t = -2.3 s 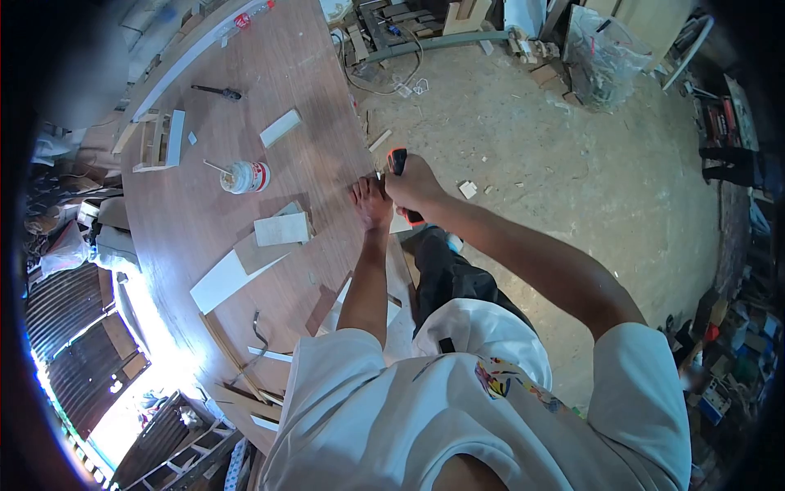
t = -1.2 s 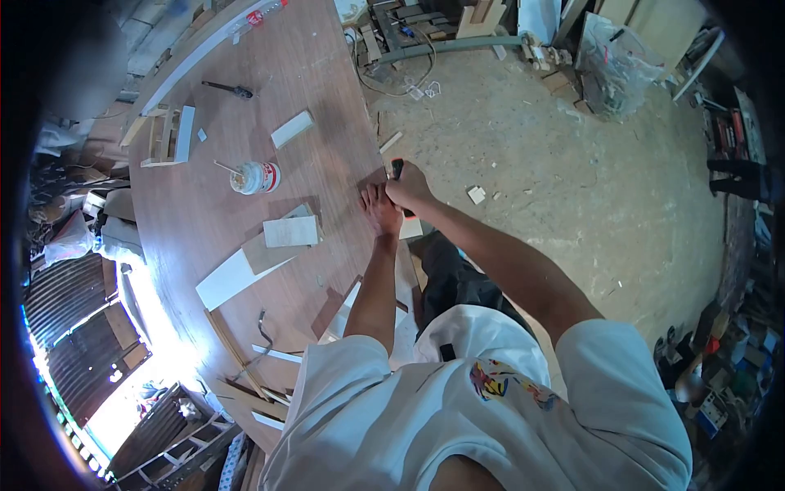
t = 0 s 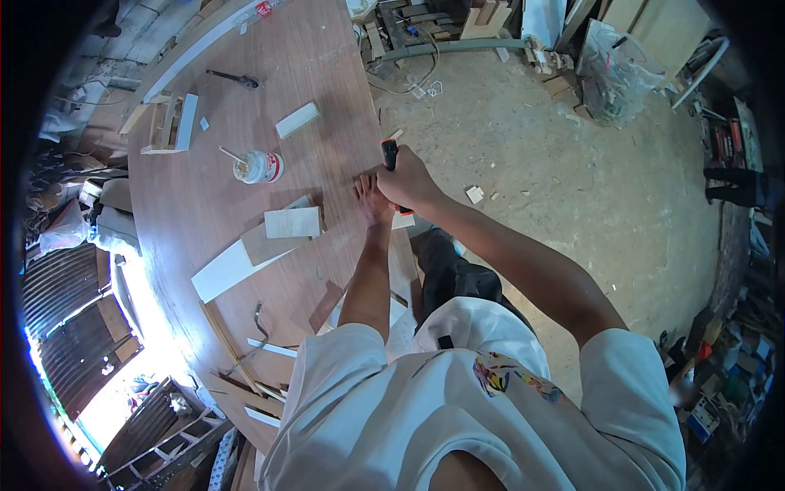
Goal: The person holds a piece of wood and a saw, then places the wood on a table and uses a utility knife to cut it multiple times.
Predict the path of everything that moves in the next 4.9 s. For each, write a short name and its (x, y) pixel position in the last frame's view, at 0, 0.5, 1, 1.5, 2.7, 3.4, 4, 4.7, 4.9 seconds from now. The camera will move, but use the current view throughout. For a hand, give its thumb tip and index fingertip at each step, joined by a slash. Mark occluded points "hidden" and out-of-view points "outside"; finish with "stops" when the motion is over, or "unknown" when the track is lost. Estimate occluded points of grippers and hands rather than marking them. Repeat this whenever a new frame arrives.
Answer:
hand saw with orange and black handle: (390, 157) (412, 165) (387, 158) (401, 157) (412, 197) (479, 207) (495, 158) (509, 145) (512, 142)
small white wooden board with saw cut: (402, 220) (398, 218) (402, 217) (399, 218) (401, 210) (399, 196) (386, 191) (399, 147) (409, 143)
left hand: (391, 186)/(379, 176) (385, 181)/(380, 179) (390, 186)/(379, 177) (390, 179)/(384, 174) (388, 174)/(382, 175) (383, 172)/(377, 173) (412, 213)/(366, 197) (402, 165)/(394, 159) (376, 159)/(406, 147)
right hand: (384, 169)/(392, 166) (407, 192)/(409, 184) (380, 169)/(390, 162) (395, 180)/(398, 175) (411, 252)/(418, 247) (477, 272)/(484, 272) (493, 220)/(501, 222) (505, 202)/(511, 207) (506, 198)/(510, 203)

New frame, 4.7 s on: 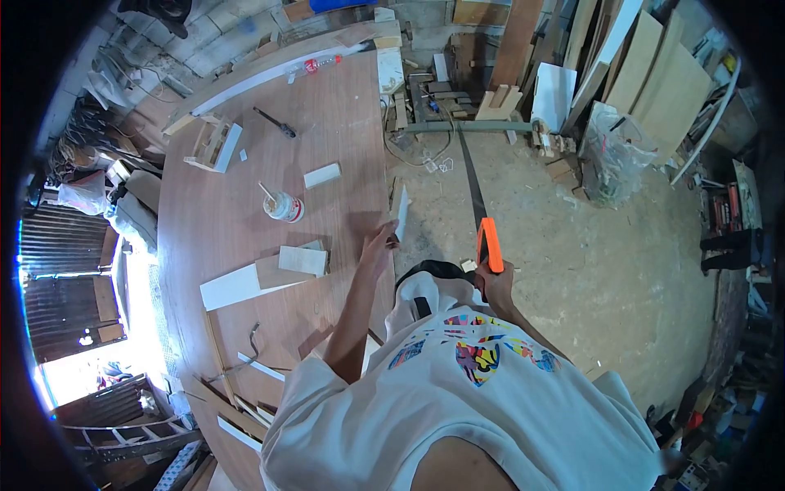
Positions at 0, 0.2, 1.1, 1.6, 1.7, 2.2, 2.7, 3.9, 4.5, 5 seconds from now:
hand saw with orange and black handle: (485, 220) (488, 218) (476, 206) (473, 192) (475, 192) (479, 193) (480, 196) (468, 208) (480, 216) (469, 231)
small white wooden board with saw cut: (400, 214) (406, 211) (417, 213) (426, 217) (427, 216) (435, 220) (435, 221) (435, 222) (390, 236) (385, 249)
left hand: (400, 229)/(395, 223) (379, 219)/(404, 214) (391, 227)/(430, 213) (402, 232)/(441, 214) (404, 232)/(443, 214) (410, 232)/(446, 213) (410, 233)/(449, 216) (409, 236)/(445, 220) (405, 255)/(369, 236) (406, 265)/(366, 252)
right hand: (476, 267)/(481, 271) (478, 264)/(481, 268) (472, 258)/(478, 263) (463, 237)/(470, 250) (465, 236)/(471, 248) (469, 238)/(477, 250) (471, 241)/(478, 254) (461, 257)/(459, 246) (472, 256)/(476, 270) (464, 268)/(469, 279)

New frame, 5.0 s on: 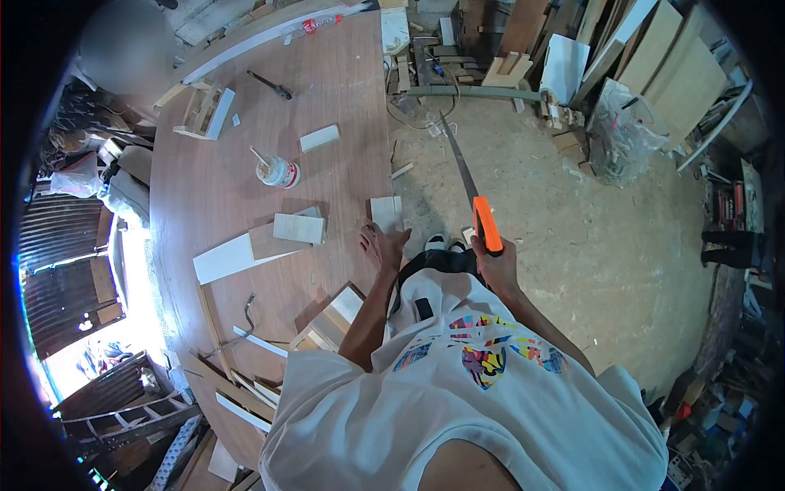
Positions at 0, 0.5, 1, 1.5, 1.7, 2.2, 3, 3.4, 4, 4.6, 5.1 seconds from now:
hand saw with orange and black handle: (478, 200) (462, 215) (448, 204) (419, 213) (417, 212) (415, 207) (400, 163) (398, 154) (403, 172) (394, 169) (398, 161)
small white wooden board with saw cut: (386, 216) (391, 218) (396, 218) (399, 218) (396, 219) (396, 220) (396, 235) hidden hidden (398, 229) (398, 235)
left hand: (408, 233)/(365, 218) (382, 200)/(377, 191) (384, 192)/(384, 189) (383, 196)/(383, 188) (383, 197)/(384, 187) (392, 195)/(390, 184) (393, 198)/(387, 188) (396, 201)/(388, 191) (397, 198)/(387, 188) (394, 201)/(385, 187) (390, 198)/(385, 187)
right hand: (472, 240)/(477, 252) (463, 240)/(467, 249) (443, 251)/(451, 240) (415, 278)/(422, 258) (413, 284)/(419, 265) (408, 268)/(418, 249) (392, 185)/(393, 176) (382, 179)/(390, 173) (395, 196)/(395, 192) (387, 184)/(384, 186) (387, 184)/(388, 178)

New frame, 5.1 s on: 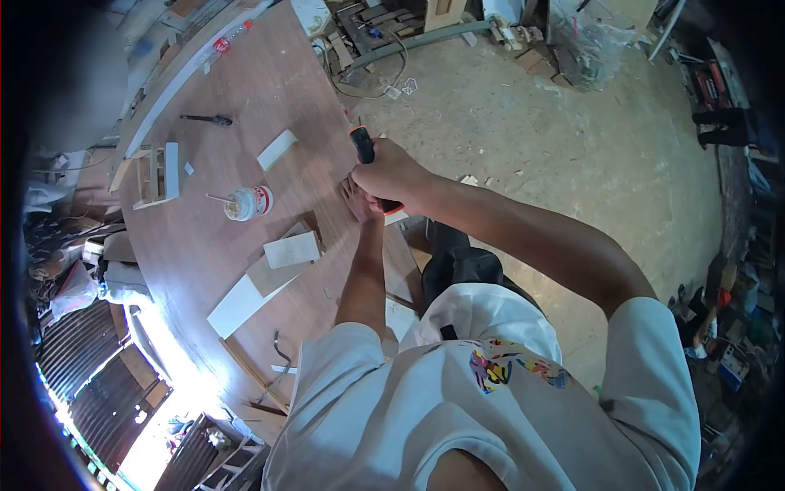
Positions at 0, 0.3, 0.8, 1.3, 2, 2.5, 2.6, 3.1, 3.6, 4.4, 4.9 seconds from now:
hand saw with orange and black handle: (363, 147) (372, 152) (370, 155) (382, 171) (387, 197) (378, 173) (385, 178) (379, 187) (380, 185) (382, 178) (380, 175)
small white wooden board with saw cut: (396, 216) (396, 217) (394, 214) (388, 217) (388, 201) (388, 217) (388, 210) stops
right hand: (360, 177)/(360, 170) (370, 180)/(369, 173) (367, 171)/(367, 165) (378, 192)/(378, 182) (392, 250)/(399, 243) (365, 198)/(373, 187) (380, 206)/(385, 190) (386, 232)/(392, 224) (388, 233)/(392, 223) (391, 222)/(395, 215) (388, 219)/(392, 211)

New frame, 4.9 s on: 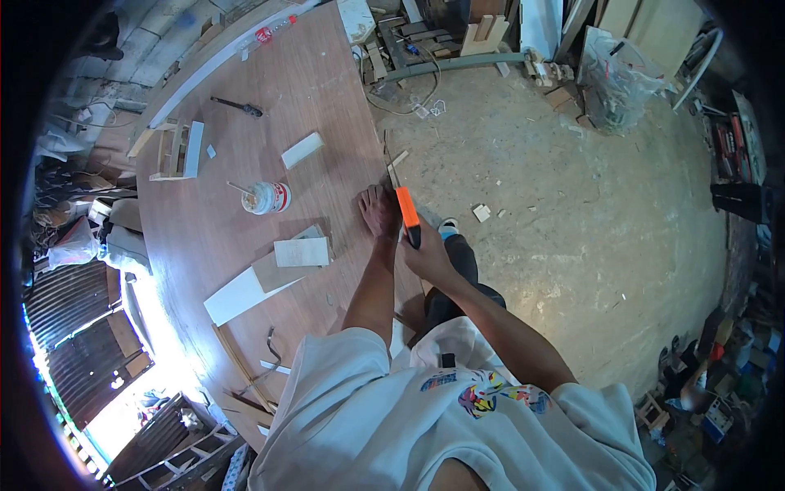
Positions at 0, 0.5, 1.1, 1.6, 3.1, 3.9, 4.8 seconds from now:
hand saw with orange and black handle: (402, 194) (401, 197) (402, 197) (405, 205) (427, 225) (408, 197) (425, 240)
small white wooden board with saw cut: (401, 225) (400, 226) (399, 224) (406, 199) (411, 225) (410, 201) (409, 213)
right hand: (404, 238)/(409, 231) (403, 244)/(407, 236) (403, 244)/(404, 233) (405, 254)/(406, 237) (429, 283)/(437, 267) (411, 247)/(413, 233) (429, 300)/(430, 278)

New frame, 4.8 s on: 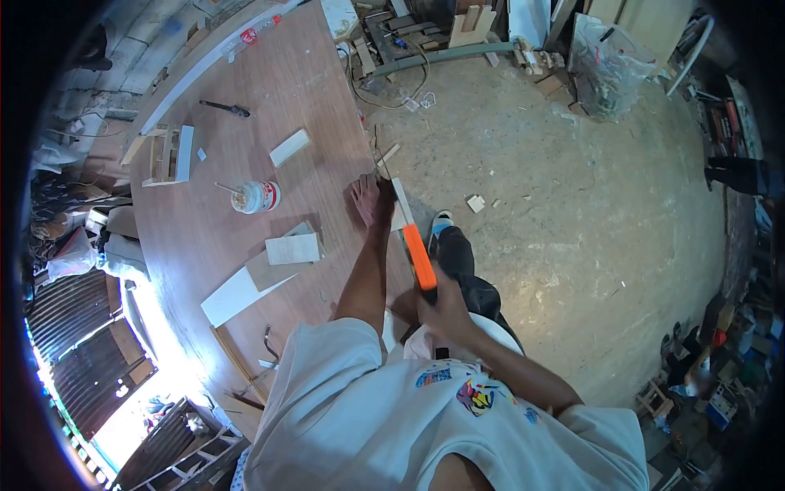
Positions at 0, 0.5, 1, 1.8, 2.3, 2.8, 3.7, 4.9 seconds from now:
hand saw with orange and black handle: (411, 231) (411, 197) (391, 145) (393, 198) (395, 193) (379, 219) (411, 224) (394, 189)
small white wooden board with saw cut: (399, 205) (398, 213) (401, 214) (398, 189) (396, 185) (393, 194) (394, 204) hidden
right hand: (417, 291)/(417, 269) (413, 249)/(417, 238) (380, 163)/(386, 158) (396, 246)/(399, 233) (397, 240)/(401, 223) (374, 283)/(386, 244) (418, 294)/(418, 261) (401, 245)/(403, 233)

